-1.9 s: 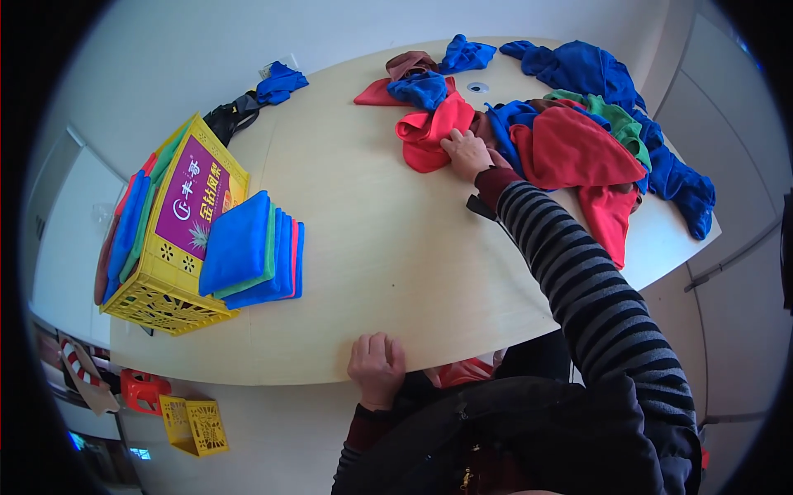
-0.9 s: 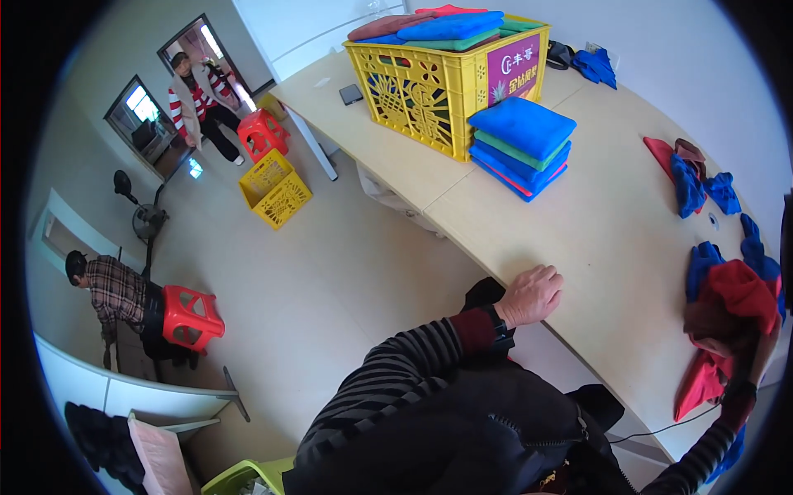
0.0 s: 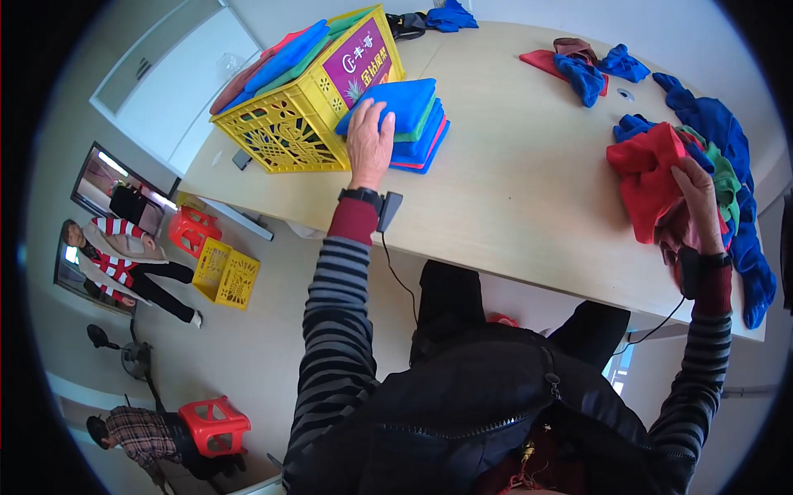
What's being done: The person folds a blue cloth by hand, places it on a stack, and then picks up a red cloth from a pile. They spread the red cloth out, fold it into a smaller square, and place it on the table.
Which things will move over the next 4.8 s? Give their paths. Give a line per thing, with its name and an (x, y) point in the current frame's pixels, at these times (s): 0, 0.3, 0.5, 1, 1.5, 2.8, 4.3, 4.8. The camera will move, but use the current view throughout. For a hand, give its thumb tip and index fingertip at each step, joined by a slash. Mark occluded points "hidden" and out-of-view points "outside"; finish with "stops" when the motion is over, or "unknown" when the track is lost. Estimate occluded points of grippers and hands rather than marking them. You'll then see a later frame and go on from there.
red cloth: (647, 176) (630, 178) (628, 177) (609, 183) (596, 197) (595, 199) (611, 168) (607, 154)
brown cloth: (677, 231) (681, 207) stops
stack of folded cloths: (399, 124) (399, 124) (399, 124) (399, 124) (399, 124) (399, 124) (399, 124) (526, 86)
left hand: (391, 116)/(384, 106) (399, 102)/(390, 91) (419, 107)/(408, 95) unknown
right hand: (674, 168)/(670, 165) (640, 197)/(637, 196) (630, 201)/(629, 199) (589, 226)/(591, 221) (568, 239)/(569, 235) (562, 240)/(564, 234) (629, 215)/(629, 213) (644, 182)/(638, 174)

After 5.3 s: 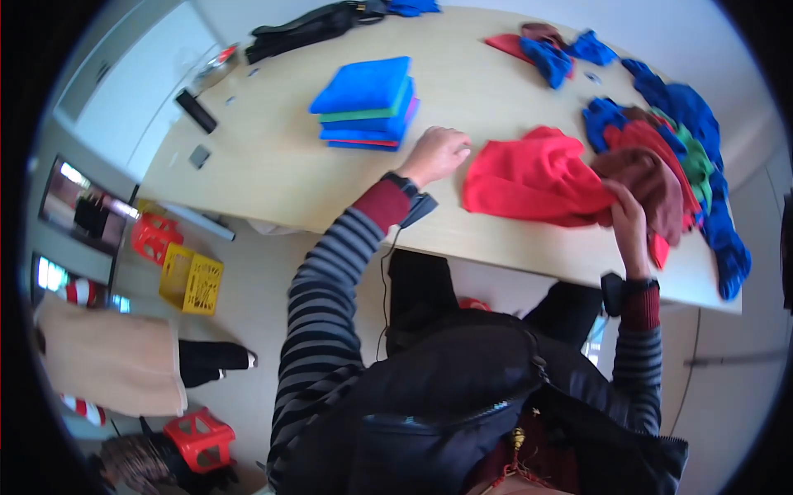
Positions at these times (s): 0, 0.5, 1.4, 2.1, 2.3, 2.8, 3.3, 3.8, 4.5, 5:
red cloth: (535, 181) (553, 187) (529, 189) (523, 105) (512, 115) (476, 184) (473, 182) (470, 185) (475, 187) (477, 185)
left hand: (464, 156)/(465, 147) (492, 226)/(493, 203) (440, 162)/(436, 158) (374, 73)/(373, 71) (427, 179)/(432, 170) (482, 263)/(483, 255) (472, 251)/(469, 244) (464, 251)/(460, 244) (474, 255)/(475, 252) (470, 248)/(468, 244)
right hand: (613, 203)/(602, 184) (633, 174)/(618, 154) (670, 166)/(652, 150) (658, 56)/(643, 42) (632, 101)/(615, 84) (507, 264)/(500, 239) (491, 248)/(493, 238) (486, 246)/(486, 240) (487, 238)/(486, 230) (483, 252)/(480, 244)

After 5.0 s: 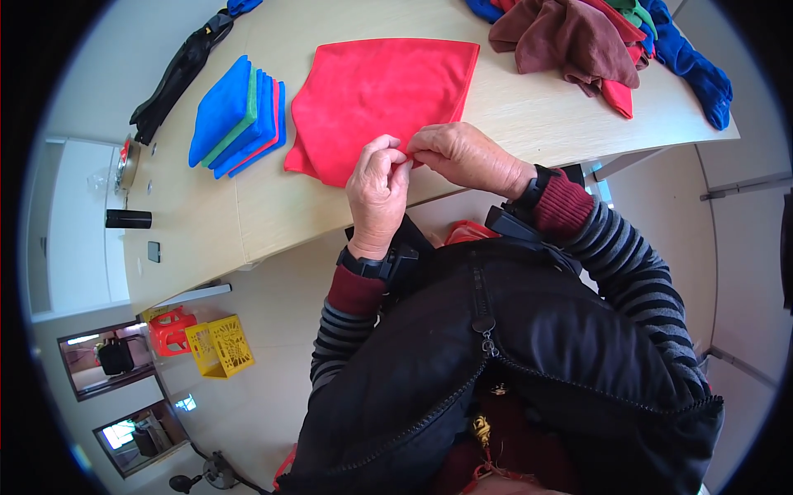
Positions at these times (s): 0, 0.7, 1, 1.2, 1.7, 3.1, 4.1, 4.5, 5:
red cloth: (378, 103) (375, 97) (376, 90) (378, 93) (381, 82) (388, 64) (413, 113) stops
left hand: (405, 162)/(399, 158) (319, 173)/(313, 163) (316, 173)/(310, 163) (299, 161)/(292, 157) (332, 154)/(325, 158) (262, 137)/(261, 125) (305, 155)/(305, 145) (314, 147)/(311, 132) (299, 143)/(297, 145)
right hand: (418, 158)/(412, 153) (437, 116)/(435, 110) (444, 75)/(437, 73) (445, 51)/(438, 52) (429, 10)/(426, 20) outside (494, 8)/(485, 9) (484, 13)/(477, 18) (490, 12)/(481, 13)

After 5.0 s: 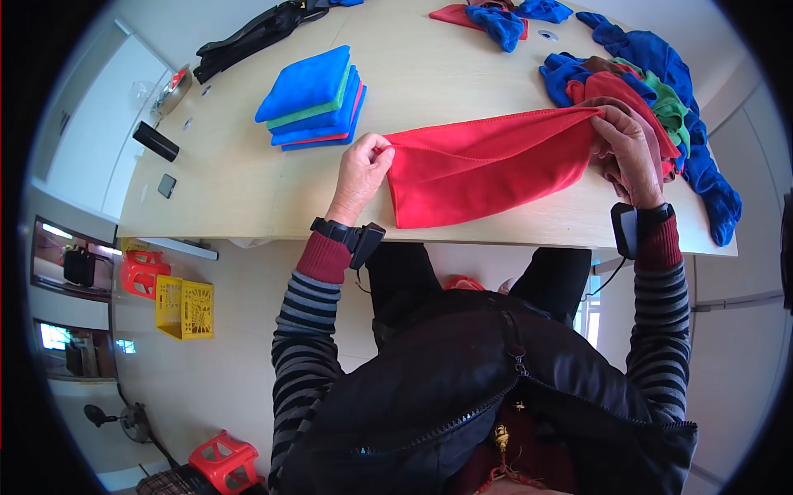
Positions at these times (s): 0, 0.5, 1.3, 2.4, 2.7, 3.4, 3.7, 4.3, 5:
red cloth: (486, 166) (480, 145) (490, 111) (484, 161) (480, 168) stops
left hand: (392, 151)/(389, 151) (362, 120)/(361, 113) (365, 18)/(371, 14) (389, 218)/(394, 212) (405, 206)/(407, 197) (454, 187)/(447, 154) (474, 129)/(464, 103) (458, 159)/(449, 129) (467, 164)/(463, 134)
right hand: (595, 116)/(586, 113) (617, 105)/(606, 102) (631, 51)/(622, 50) (576, 217)/(573, 210) (570, 201)/(565, 191) (513, 134)/(517, 108) (478, 131)/(484, 106) (498, 170)/(507, 137) (487, 169)/(494, 138)

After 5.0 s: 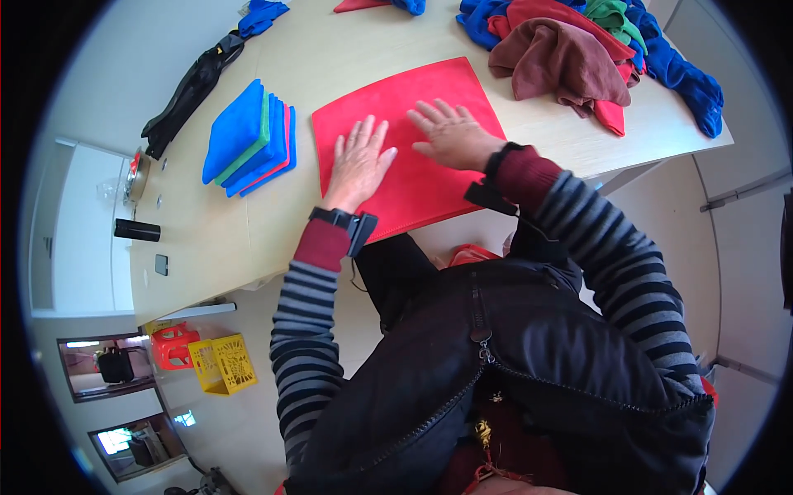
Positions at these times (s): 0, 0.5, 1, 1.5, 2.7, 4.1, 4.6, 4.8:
red cloth: (409, 148) (409, 148) (409, 148) (409, 148) (409, 163) (393, 156) (397, 161) (398, 161)
right hand: (414, 147)/(413, 112) (462, 113)/(463, 82) (404, 97)/(405, 73) (465, 90)/(468, 65) (513, 200)/(490, 175) (476, 138)/(477, 108) (493, 142)/(487, 115) (492, 145)/(486, 117)

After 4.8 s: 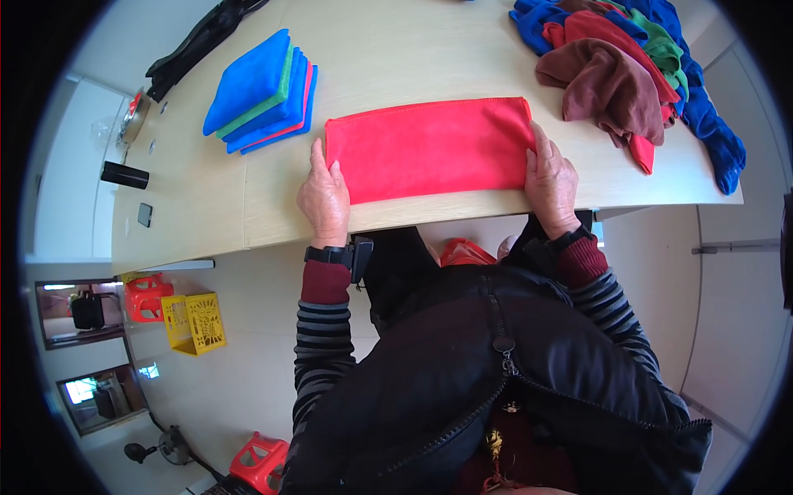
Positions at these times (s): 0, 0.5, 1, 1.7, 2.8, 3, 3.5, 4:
left hand: (334, 164)/(316, 140) (338, 164)/(319, 141) (439, 215)/(439, 178) (417, 174)/(407, 140) (389, 158)/(362, 130) (388, 163)/(361, 135) (392, 168)/(365, 139) (428, 176)/(408, 141)
right hand: (533, 152)/(534, 123) (544, 157)/(541, 129) (450, 217)/(443, 169) (466, 168)/(470, 129) (499, 137)/(511, 103) (506, 140)/(518, 108) (515, 148)/(525, 115) (441, 176)/(438, 137)

